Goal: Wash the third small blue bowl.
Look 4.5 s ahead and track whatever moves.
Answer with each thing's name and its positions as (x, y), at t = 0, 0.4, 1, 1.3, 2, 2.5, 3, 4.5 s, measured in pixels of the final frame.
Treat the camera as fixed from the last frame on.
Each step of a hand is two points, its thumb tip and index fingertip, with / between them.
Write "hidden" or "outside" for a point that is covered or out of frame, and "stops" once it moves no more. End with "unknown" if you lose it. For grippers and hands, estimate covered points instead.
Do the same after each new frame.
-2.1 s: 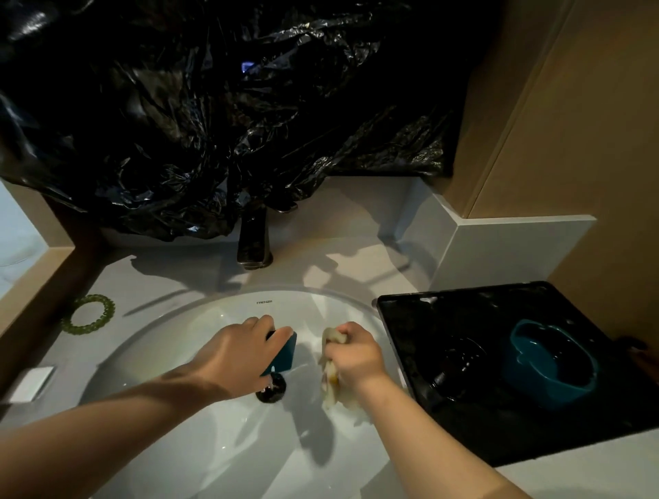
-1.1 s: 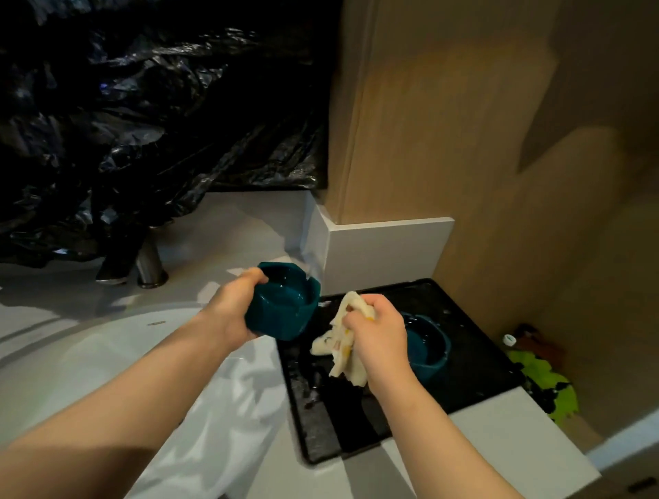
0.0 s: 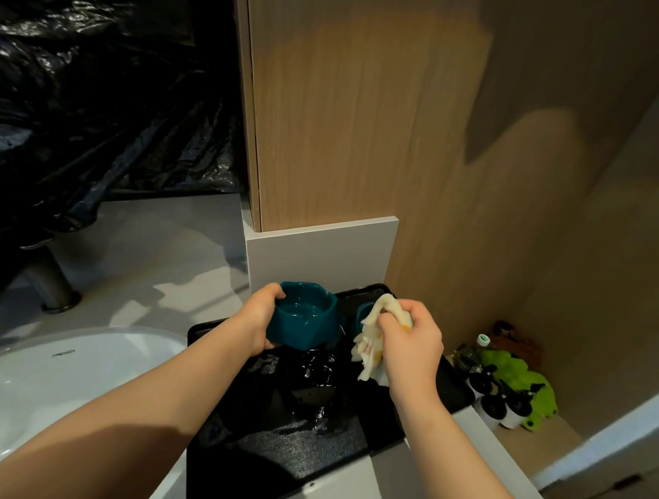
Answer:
small blue faceted bowl: (303, 316) (249, 338) (239, 374) stops
cream polka-dot cloth: (375, 337) (347, 342) (285, 349) (197, 334) hidden hidden (95, 384) hidden
clear glass bowl: (312, 368) (315, 382) stops
left hand: (286, 296)/(292, 300) (234, 318)/(240, 321) (223, 342)/(225, 343) (195, 336)/(220, 327) (80, 457)/(88, 432) (107, 403)/(123, 395) (71, 416)/(51, 412) (92, 422)/(104, 392)
right hand: (385, 318)/(382, 310) (355, 320)/(350, 312) (290, 325)/(284, 313) (207, 298)/(210, 282) (108, 430)/(85, 365) (118, 422)/(122, 418) (107, 396)/(111, 370) (135, 397)/(130, 383)

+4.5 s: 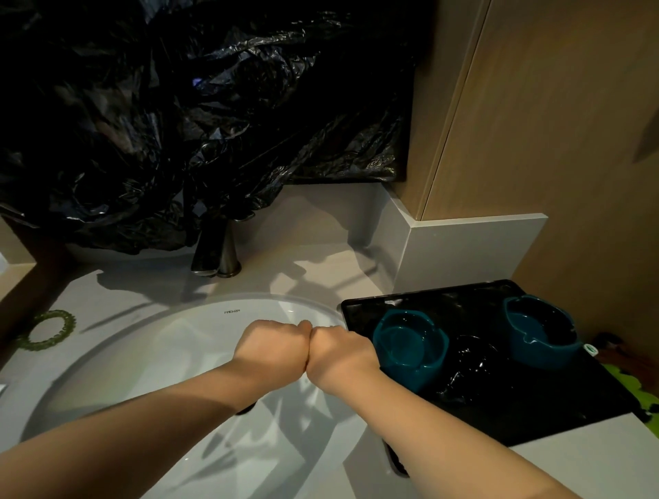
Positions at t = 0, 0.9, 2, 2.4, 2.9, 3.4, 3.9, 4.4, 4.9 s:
cream polka-dot cloth: hidden (391, 282) (475, 247) (480, 250) (488, 253) (470, 273) (456, 299) (456, 317) (454, 318)
left hand: (283, 370)/(292, 347) (394, 292)/(396, 269) (467, 197)/(463, 221) (424, 234)/(441, 227) (468, 230)/(455, 222) (448, 252)/(453, 224) (448, 239)/(446, 244) (378, 335)/(367, 337) (377, 326)/(385, 339)
right hand: (323, 354)/(312, 342) (407, 280)/(406, 265) (478, 220)/(501, 231) (524, 231)/(512, 222) (520, 201)/(513, 189) (491, 254)/(482, 221) (475, 269)/(453, 267) (453, 327)/(457, 330) (450, 323)/(452, 323)

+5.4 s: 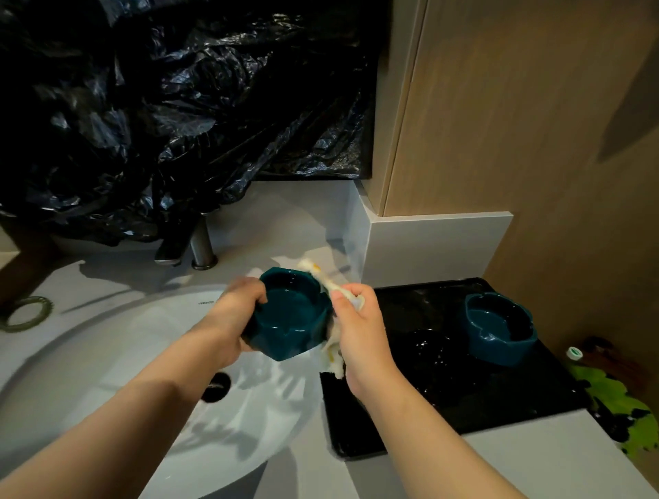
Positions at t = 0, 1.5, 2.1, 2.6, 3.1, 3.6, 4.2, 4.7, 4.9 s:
small blue faceted bowl: (288, 313) (208, 327) (245, 336) (235, 357) (252, 351) (254, 354) (254, 380) (244, 335) (244, 364)
cream polka-dot cloth: (334, 309) (257, 320) (289, 351) (280, 313) (299, 316) (303, 338) (260, 332) (298, 333) (240, 317)
left hand: (265, 298)/(273, 290) (211, 311)/(209, 284) (261, 334)/(264, 291) (247, 327)/(252, 292) (261, 341)/(277, 305) (267, 340)/(261, 299) (256, 362)/(263, 309) (258, 340)/(247, 298) (243, 348)/(251, 330)
right hand: (334, 289)/(331, 291) (283, 302)/(244, 310) (276, 343)/(280, 332) (279, 325)/(288, 320) (297, 330)/(291, 309) (289, 355)/(292, 346) (277, 339)/(256, 318) (287, 345)/(289, 336) (258, 319)/(245, 302)

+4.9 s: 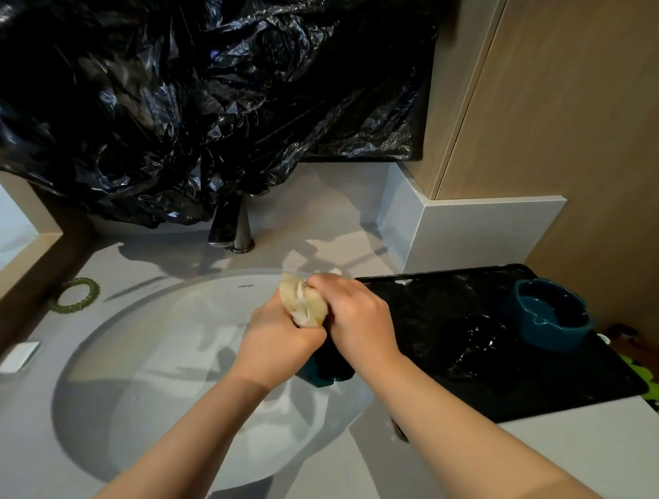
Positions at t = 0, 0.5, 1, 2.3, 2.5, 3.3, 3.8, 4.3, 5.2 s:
small blue faceted bowl: (324, 348) (316, 313) (317, 308) (324, 318) (324, 304) (323, 309) (317, 335) (297, 325) (316, 324)
cream polka-dot cloth: (303, 301) (348, 310) (347, 310) (343, 281) (342, 328) (351, 313) (338, 285) (314, 299) (335, 309)
left hand: (313, 331)/(316, 314) (318, 323)/(304, 278) (311, 303)/(297, 264) (322, 312)/(318, 279) (320, 308)/(305, 267) (326, 311)/(308, 277) (311, 291)/(341, 305) (288, 279)/(326, 292) (317, 284)/(344, 304)
right hand: (321, 304)/(306, 286) (341, 311)/(339, 303) (332, 318)/(325, 318) (348, 298)/(340, 275) (309, 335)/(309, 324) (337, 325)/(339, 310) (333, 299)/(351, 281) (316, 297)/(316, 278) (332, 306)/(318, 297)

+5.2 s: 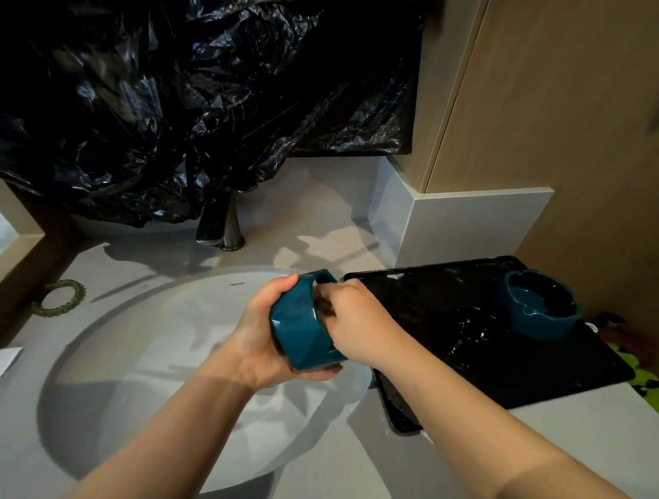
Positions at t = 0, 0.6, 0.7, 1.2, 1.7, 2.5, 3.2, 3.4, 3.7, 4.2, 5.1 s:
small blue faceted bowl: (307, 321) (303, 319) (290, 310) (294, 318) (292, 317) (296, 326) (316, 292) (309, 303) (302, 299) (311, 312) (299, 311)
cream polka-dot cloth: (327, 305) (340, 310) (367, 290) (326, 286) (346, 251) (337, 307) (343, 263) (339, 280) (343, 276) (312, 274) (331, 292)
left hand: (307, 280)/(335, 300) (296, 281)/(321, 296) (277, 271)/(307, 284) (281, 277)/(321, 288) (286, 282)/(318, 288) (299, 283)/(325, 301) (299, 290)/(305, 261) (290, 297)/(295, 269) (285, 297)/(288, 273) (294, 301)/(298, 272) (290, 301)/(290, 279)
right hand: (323, 302)/(309, 294) (350, 293)/(347, 292) (383, 277)/(367, 272) (314, 292)/(322, 256) (361, 234)/(341, 240) (311, 291)/(309, 282) (332, 267)/(330, 259) (324, 277)/(333, 276) (346, 252)/(345, 247) (313, 266)/(311, 276) (337, 251)/(326, 254)

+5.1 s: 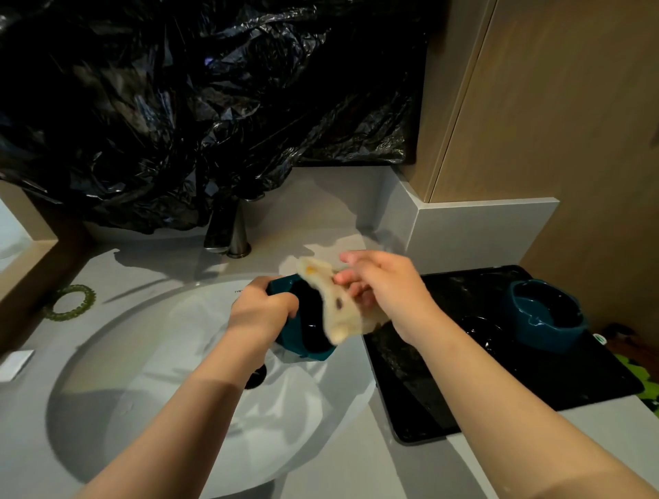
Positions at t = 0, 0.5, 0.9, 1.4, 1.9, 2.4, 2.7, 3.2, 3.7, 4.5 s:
small blue faceted bowl: (304, 318) (327, 329) (326, 325) (330, 347) (320, 293) (332, 285) (336, 290) (340, 294) (346, 299) (335, 311)
cream polka-dot cloth: (336, 300) (321, 289) (350, 306) (333, 311) (357, 289) (370, 305) (362, 335) (355, 351) (381, 322) (378, 304)
left hand: (295, 308)/(295, 286) (312, 312)/(320, 277) (313, 321)/(297, 289) (316, 317)/(307, 275) (298, 290)/(302, 259) (304, 297)/(314, 271) (303, 298)/(313, 280) (306, 298)/(314, 289) (308, 309)/(320, 292) (302, 314)/(323, 290)
right hand: (341, 259)/(331, 262) (331, 292)/(320, 264) (350, 309)/(355, 282) (348, 304)/(325, 266) (359, 252)/(352, 243) (393, 249)/(341, 251) (356, 274)/(326, 281) (348, 285)/(321, 294) (361, 265)/(337, 275) (375, 255)/(341, 272)

